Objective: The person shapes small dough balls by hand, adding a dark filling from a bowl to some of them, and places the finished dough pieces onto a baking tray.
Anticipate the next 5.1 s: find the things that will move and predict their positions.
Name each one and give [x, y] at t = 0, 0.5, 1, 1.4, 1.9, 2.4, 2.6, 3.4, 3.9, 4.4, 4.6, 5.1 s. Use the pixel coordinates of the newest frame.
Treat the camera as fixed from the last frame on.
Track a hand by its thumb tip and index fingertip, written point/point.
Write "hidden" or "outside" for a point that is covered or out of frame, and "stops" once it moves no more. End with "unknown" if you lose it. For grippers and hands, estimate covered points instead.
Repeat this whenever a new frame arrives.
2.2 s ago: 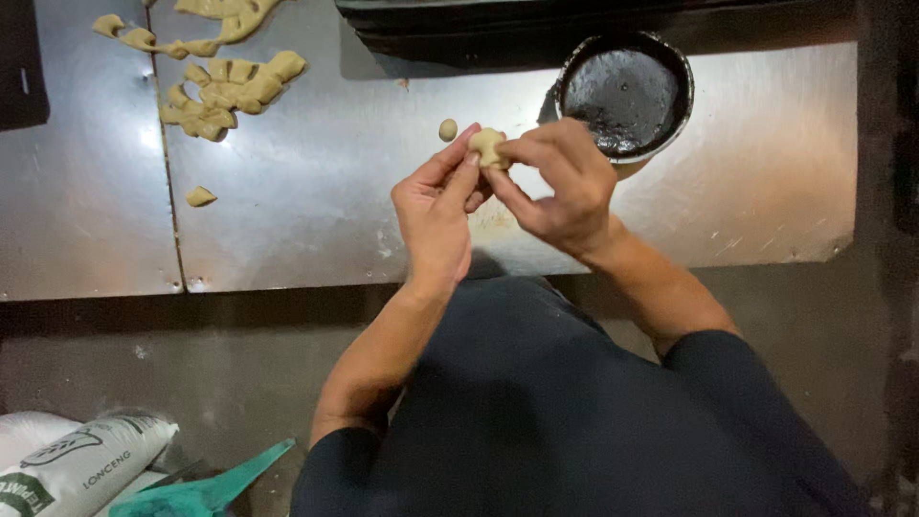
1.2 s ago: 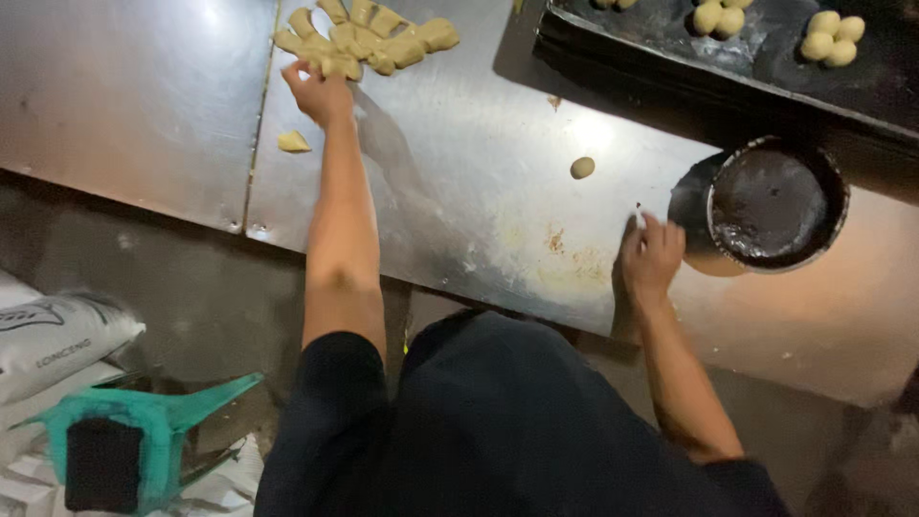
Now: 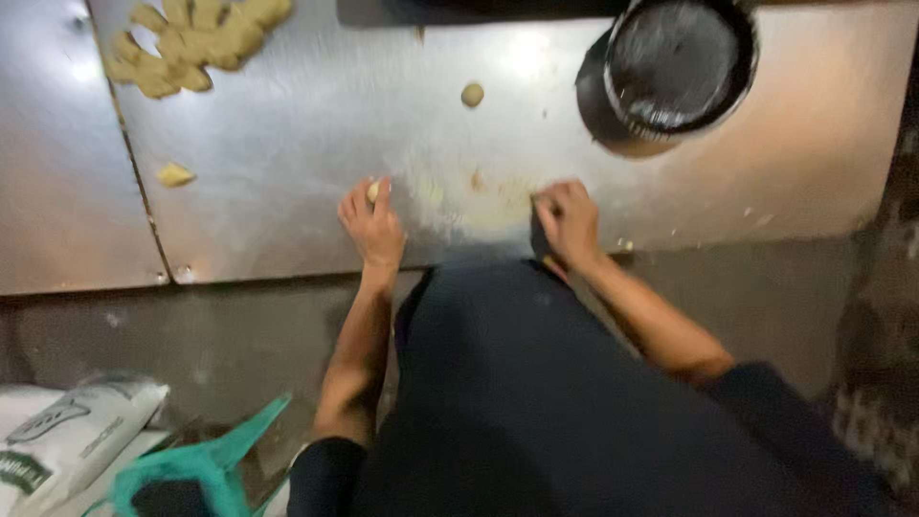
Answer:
small dough ball: hidden [467, 104] [477, 85] stops
small dough piece: [373, 191] [376, 188] [499, 200] [653, 214] [691, 109] [645, 149] [627, 191] [532, 227] hidden hidden hidden hidden
small dough piece: hidden hidden hidden hidden hidden hidden hidden hidden [180, 70] [361, 186] [370, 188] [370, 179]
left hand: [381, 200]/[384, 178] [386, 199]/[379, 182] [513, 155]/[506, 148] [544, 108]/[557, 174] [568, 93]/[587, 96] [549, 111]/[560, 96] [538, 136]/[546, 112] [500, 172]/[497, 138] [199, 57]/[192, 68] [383, 196]/[366, 182] [374, 198]/[369, 186] [373, 190]/[374, 172]
right hand: [533, 186]/[537, 186] [453, 95]/[456, 69] [526, 115]/[526, 125] [621, 168]/[605, 200] [651, 103]/[634, 92] [589, 168]/[612, 142] [566, 153]/[594, 138] [569, 173]/[565, 149] [541, 117]/[542, 107] [523, 184]/[520, 174] [536, 164]/[541, 162] [541, 176]/[548, 178]

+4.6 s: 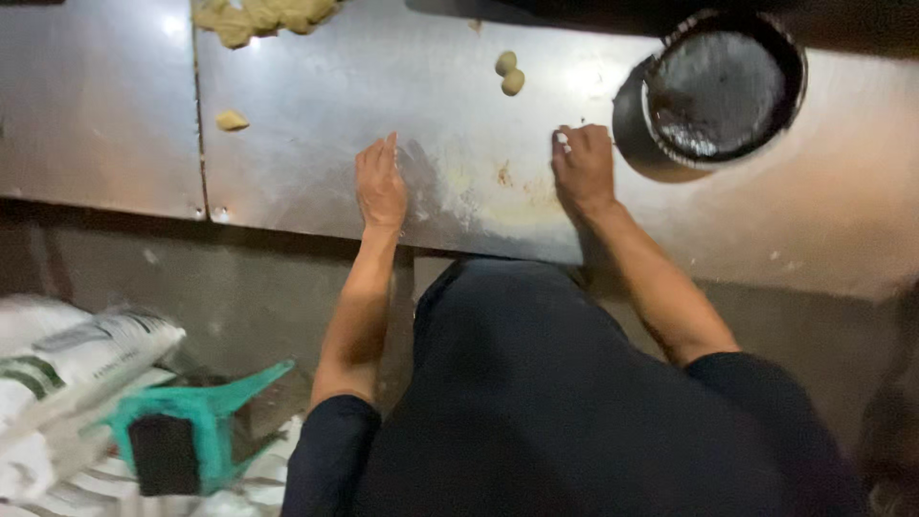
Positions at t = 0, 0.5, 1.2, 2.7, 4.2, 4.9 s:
small dough piece: hidden hidden [517, 37] [579, 64] stops
small dough piece: [393, 152] [396, 145] [390, 162] [683, 151] [633, 141] [640, 152]
small dough piece: [231, 122] [231, 122] [231, 122] [231, 122] [231, 122] [277, 114]
left hand: [395, 162]/[393, 150] [397, 156]/[400, 139] [392, 170]/[386, 152] [614, 133]/[625, 151] [630, 145]/[635, 133] [321, 108]/[303, 92]
right hand: [553, 155]/[557, 153] [557, 168]/[563, 171] [488, 48]/[496, 36] [691, 153]/[680, 154] [697, 186]/[688, 178] [631, 140]/[626, 148]

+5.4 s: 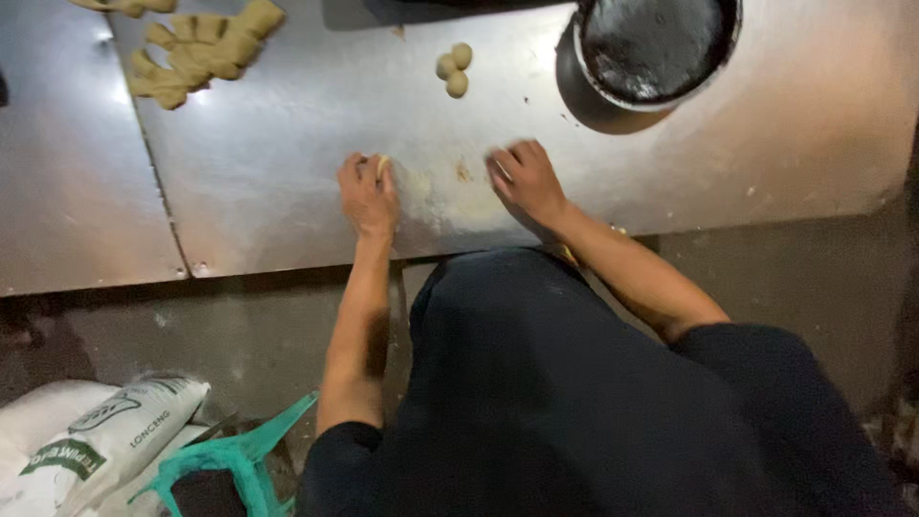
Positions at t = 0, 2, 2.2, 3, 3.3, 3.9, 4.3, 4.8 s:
small dough piece: [381, 168] [375, 166] [315, 181] [75, 93] [146, 128] [291, 202] [395, 232] [495, 173]
clump of cut dough pieces: [204, 52] [204, 52] [204, 52] [136, 88] [156, 105] [288, 140] [323, 150] [323, 150]
left hand: [387, 169]/[379, 161] [396, 188]/[386, 173] [384, 190]/[374, 184] [158, 103]/[130, 93] [149, 89]/[139, 99] [318, 207]/[310, 210] [406, 217]/[393, 194] [531, 148]/[545, 223]

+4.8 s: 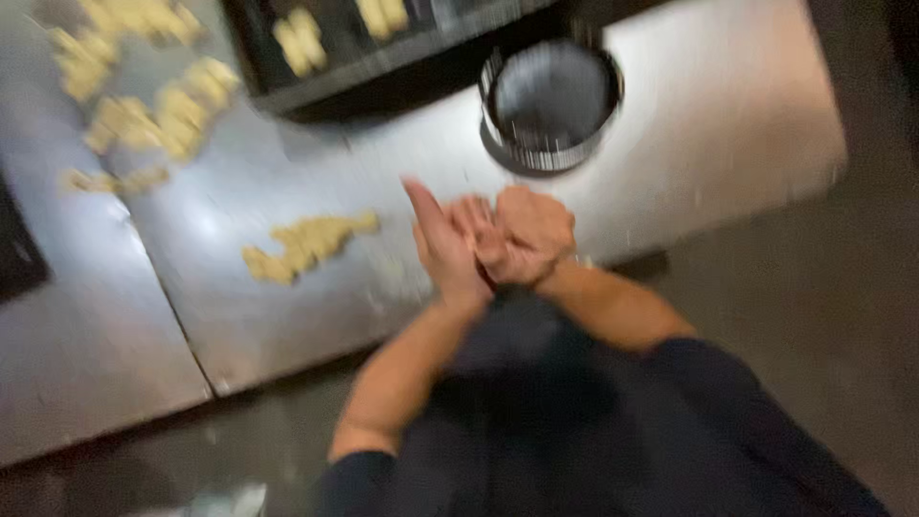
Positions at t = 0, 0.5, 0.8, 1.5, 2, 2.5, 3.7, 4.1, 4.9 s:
small dough piece: [411, 198] [468, 111] [458, 143] [328, 165] hidden hidden hidden hidden [390, 138]
small dough piece: hidden hidden hidden hidden hidden [248, 238] [314, 287] [303, 266] [386, 238]
left hand: [410, 185]/[454, 241] [415, 135]/[446, 131] [415, 123]/[459, 121] [342, 153]/[350, 136] [372, 172]/[364, 131] [255, 220]/[230, 219] [304, 284]/[286, 272] [321, 260]/[319, 257] [335, 266]/[325, 252]
right hand: [482, 223]/[497, 238] [493, 121]/[467, 116] [476, 108]/[469, 130] [346, 195]/[341, 184] [394, 152]/[380, 142] [427, 133]/[436, 135] [431, 171]/[439, 178] [433, 173]/[438, 164] unknown

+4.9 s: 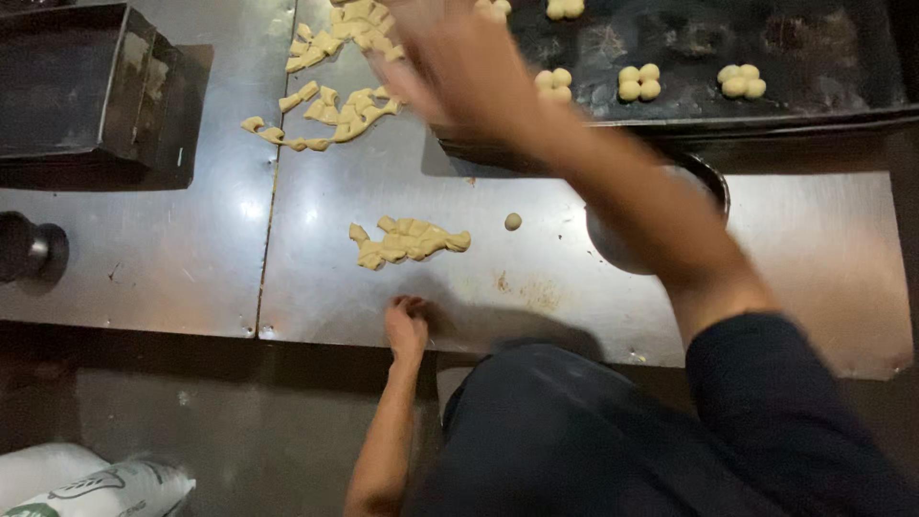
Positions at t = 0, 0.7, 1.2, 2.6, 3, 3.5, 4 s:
small dough piece: [478, 308] [566, 324] [625, 262] hidden hidden hidden hidden
small dough piece: hidden hidden hidden [401, 254] [397, 282] [435, 369] hidden
left hand: [417, 308]/[417, 293] [543, 262]/[567, 290] [577, 241]/[595, 250] [550, 273]/[554, 253] [409, 281]/[395, 280] [412, 369]/[418, 341] outside

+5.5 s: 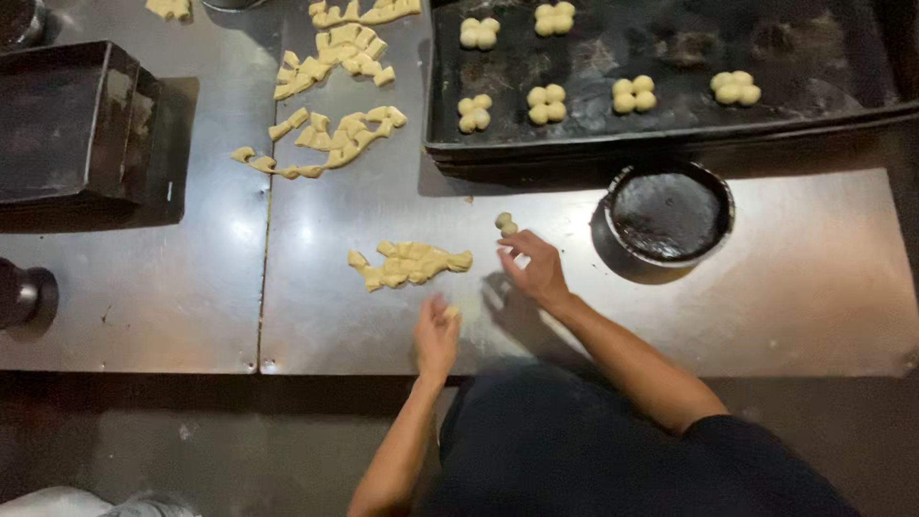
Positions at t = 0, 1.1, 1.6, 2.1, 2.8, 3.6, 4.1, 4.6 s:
small dough piece: [449, 313] [626, 259] [581, 259] [583, 278] hidden hidden hidden [524, 223]
small dough piece: hidden hidden hidden hidden [387, 274] [421, 314] [426, 328] [432, 326]
left hand: [455, 317]/[454, 307] [556, 255]/[574, 262] [557, 254]/[557, 244] [557, 280]/[566, 274] [390, 271]/[365, 256] [423, 321]/[413, 307] [438, 339]/[439, 328] [442, 335]/[440, 322]
right hand: [498, 254]/[500, 244] [626, 262]/[608, 261] [579, 282]/[586, 261] [575, 287]/[583, 284] [529, 303]/[528, 295] [528, 284]/[525, 279] [571, 314]/[577, 315] [521, 228]/[526, 223]

